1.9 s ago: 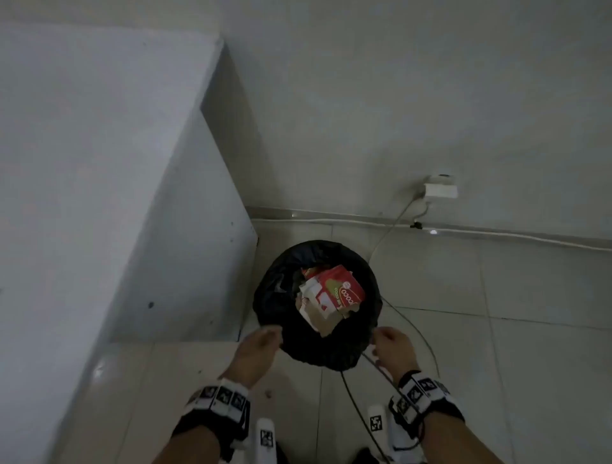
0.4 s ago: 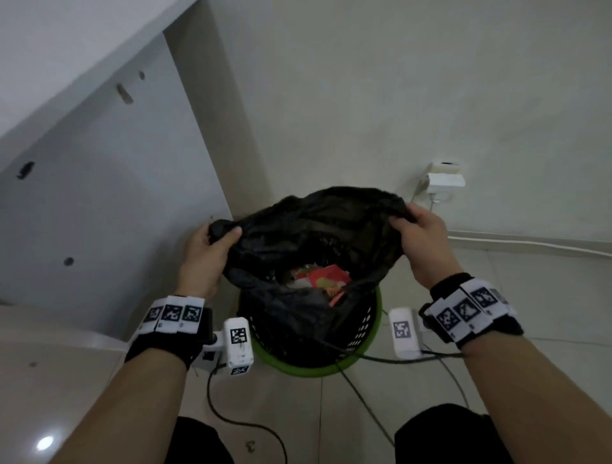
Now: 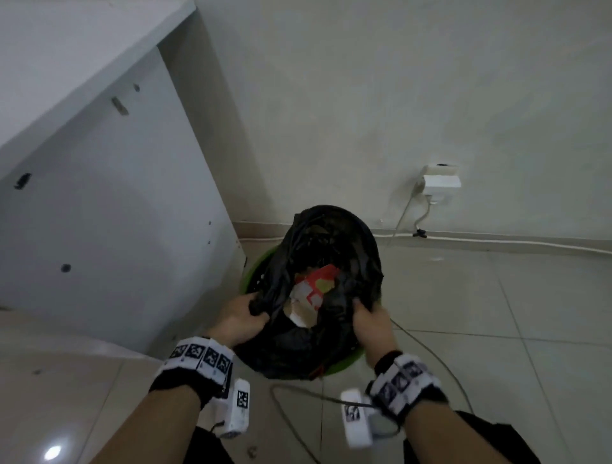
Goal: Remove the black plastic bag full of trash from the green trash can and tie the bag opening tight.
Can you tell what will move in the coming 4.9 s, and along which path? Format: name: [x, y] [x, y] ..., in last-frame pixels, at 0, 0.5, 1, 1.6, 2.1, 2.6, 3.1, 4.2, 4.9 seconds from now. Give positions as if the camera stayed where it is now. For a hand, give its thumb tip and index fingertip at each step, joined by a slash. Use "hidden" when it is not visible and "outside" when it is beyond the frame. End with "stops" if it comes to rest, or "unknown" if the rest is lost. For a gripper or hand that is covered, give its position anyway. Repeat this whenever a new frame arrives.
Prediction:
full black trash bag with red drawstring: [316, 295] [333, 297] [339, 249] [343, 258] [354, 263] [354, 269] [355, 257] [364, 282] [312, 317]
left hand: [272, 314]/[275, 304] [309, 252]/[269, 237] [221, 164]/[227, 172] [210, 152]/[223, 152] [258, 137]/[264, 141] [273, 154]/[280, 155] [253, 159]/[267, 158] [414, 165]/[406, 146] [246, 2]/[256, 77]
right hand: [356, 296]/[356, 296] [375, 282]/[370, 280] [439, 207]/[443, 194] [499, 272]/[499, 283] [519, 219]/[521, 213] [528, 223]/[494, 204] outside/[608, 141] [425, 58]/[418, 43] [259, 252]/[271, 271]

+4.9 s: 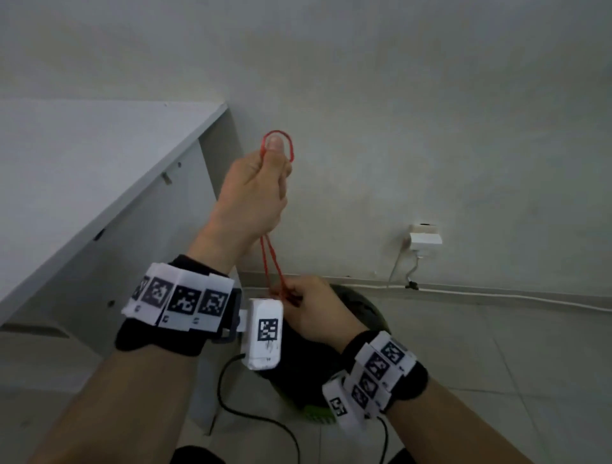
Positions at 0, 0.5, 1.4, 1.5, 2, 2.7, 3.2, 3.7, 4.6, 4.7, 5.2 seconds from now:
full black trash bag with red drawstring: [311, 349] [338, 354] [332, 349] [333, 350] [329, 320] [323, 336] [330, 343] [324, 339] [325, 354] stops
left hand: [275, 134]/[279, 175] [304, 262]/[309, 256] [338, 257]/[339, 254] [327, 246]/[330, 250] [245, 258]/[255, 271] [325, 304]/[314, 292] [313, 300]/[326, 278] [297, 278]/[294, 302] [328, 317]/[307, 340] [322, 325]/[310, 329] [300, 329]/[272, 342]
right hand: [269, 295]/[278, 311] [351, 268]/[346, 286] [339, 267]/[331, 273] [345, 255]/[334, 257] [445, 251]/[441, 244] [328, 291]/[328, 271] [316, 298]/[339, 307] [339, 301]/[332, 290] [336, 339]/[329, 329] [335, 341]/[328, 312] [333, 348]/[332, 337]

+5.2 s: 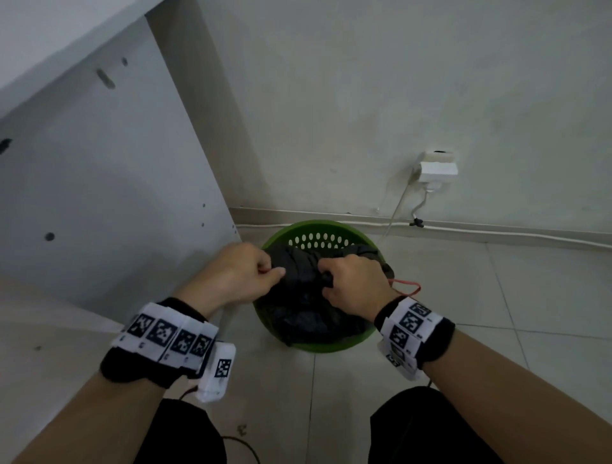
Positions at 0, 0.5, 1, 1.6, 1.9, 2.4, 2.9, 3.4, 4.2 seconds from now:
full black trash bag with red drawstring: [314, 295] [315, 297] [319, 295] [322, 302] [315, 303] [317, 306] [318, 308] [316, 305] [329, 285]
left hand: [286, 266]/[255, 280] [297, 247]/[314, 254] [297, 246]/[305, 230] [308, 252]/[315, 254] [285, 244]/[300, 250] [299, 247]/[313, 252] [318, 268]/[323, 269] [318, 261]/[327, 258] [248, 252]/[227, 274]
right hand: [324, 286]/[323, 274] [306, 294]/[303, 277] [347, 296]/[323, 268] [354, 229]/[328, 249] [358, 231]/[313, 239] [311, 252]/[305, 249] [323, 258]/[317, 258] [336, 259]/[340, 272] [385, 243]/[377, 237]

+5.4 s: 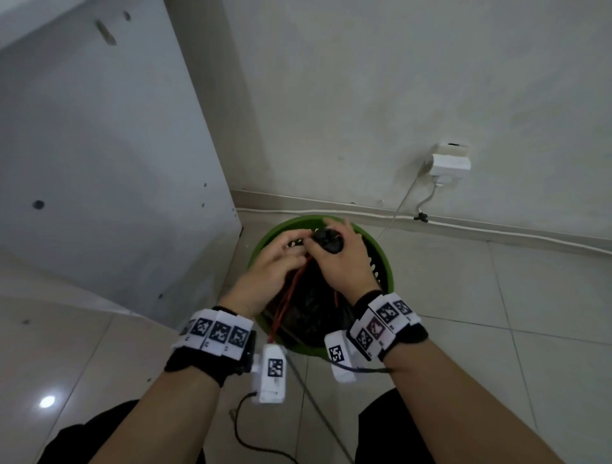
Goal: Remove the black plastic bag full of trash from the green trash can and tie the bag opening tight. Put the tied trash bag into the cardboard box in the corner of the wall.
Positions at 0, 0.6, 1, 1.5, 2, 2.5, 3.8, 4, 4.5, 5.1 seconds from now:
full black trash bag with red drawstring: [316, 292] [307, 286] [300, 255] hidden hidden hidden hidden hidden outside outside
left hand: [305, 260]/[310, 235] [254, 303]/[259, 306] [249, 304]/[254, 302] [202, 369]/[211, 377] unknown
right hand: [304, 239]/[312, 236] [323, 167]/[337, 194] [332, 57]/[370, 98] unknown

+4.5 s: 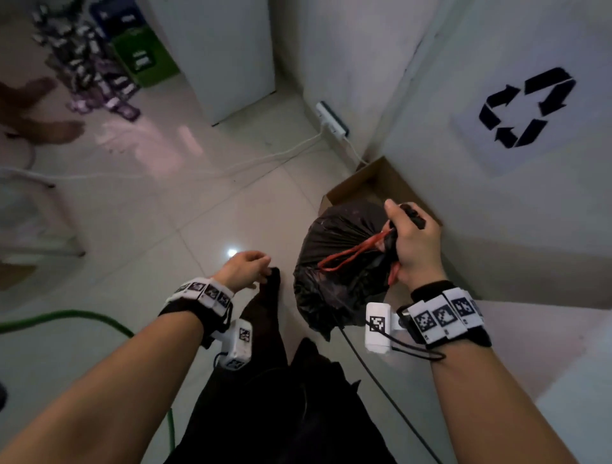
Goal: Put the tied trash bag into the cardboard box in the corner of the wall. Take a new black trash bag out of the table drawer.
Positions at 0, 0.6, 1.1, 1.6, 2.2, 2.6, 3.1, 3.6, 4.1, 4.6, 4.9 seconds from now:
full black trash bag with red drawstring: [344, 266] [380, 189] [371, 210] [375, 214] [375, 214] [375, 214] [375, 214] hidden hidden hidden hidden
left hand: [268, 256]/[271, 262] [340, 187]/[342, 184] [342, 201]/[337, 179] [314, 212]/[312, 210] [341, 295]/[341, 293] [360, 426]/[359, 412] outside outside outside outside outside
right hand: [388, 201]/[393, 222] [434, 167]/[433, 165] [366, 205]/[372, 205] [387, 208]/[387, 213] [347, 391]/[338, 392] outside outside outside outside outside outside

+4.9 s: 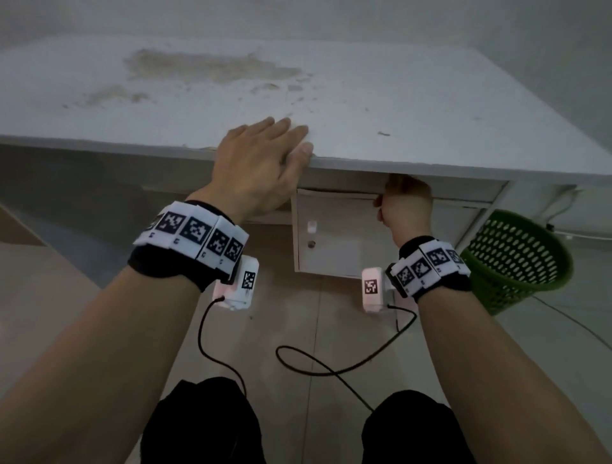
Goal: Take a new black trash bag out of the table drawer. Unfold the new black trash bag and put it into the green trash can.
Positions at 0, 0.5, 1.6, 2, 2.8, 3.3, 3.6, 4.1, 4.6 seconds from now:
white table drawer: [400, 186] [430, 239] [424, 239] [403, 192] [375, 250] [375, 250] [375, 250] hidden hidden
new folded black trash bag: hidden [373, 205] [312, 85] [307, 113] [290, 106] outside outside outside outside
left hand: [306, 143]/[303, 126] [319, 165]/[318, 142] [277, 71]/[280, 51] [294, 141]/[302, 121] [270, 135]/[276, 145] outside outside outside outside
right hand: [392, 183]/[377, 200] [420, 272]/[405, 315] [414, 276]/[397, 309] [404, 182]/[387, 205] [450, 269]/[449, 300] unknown

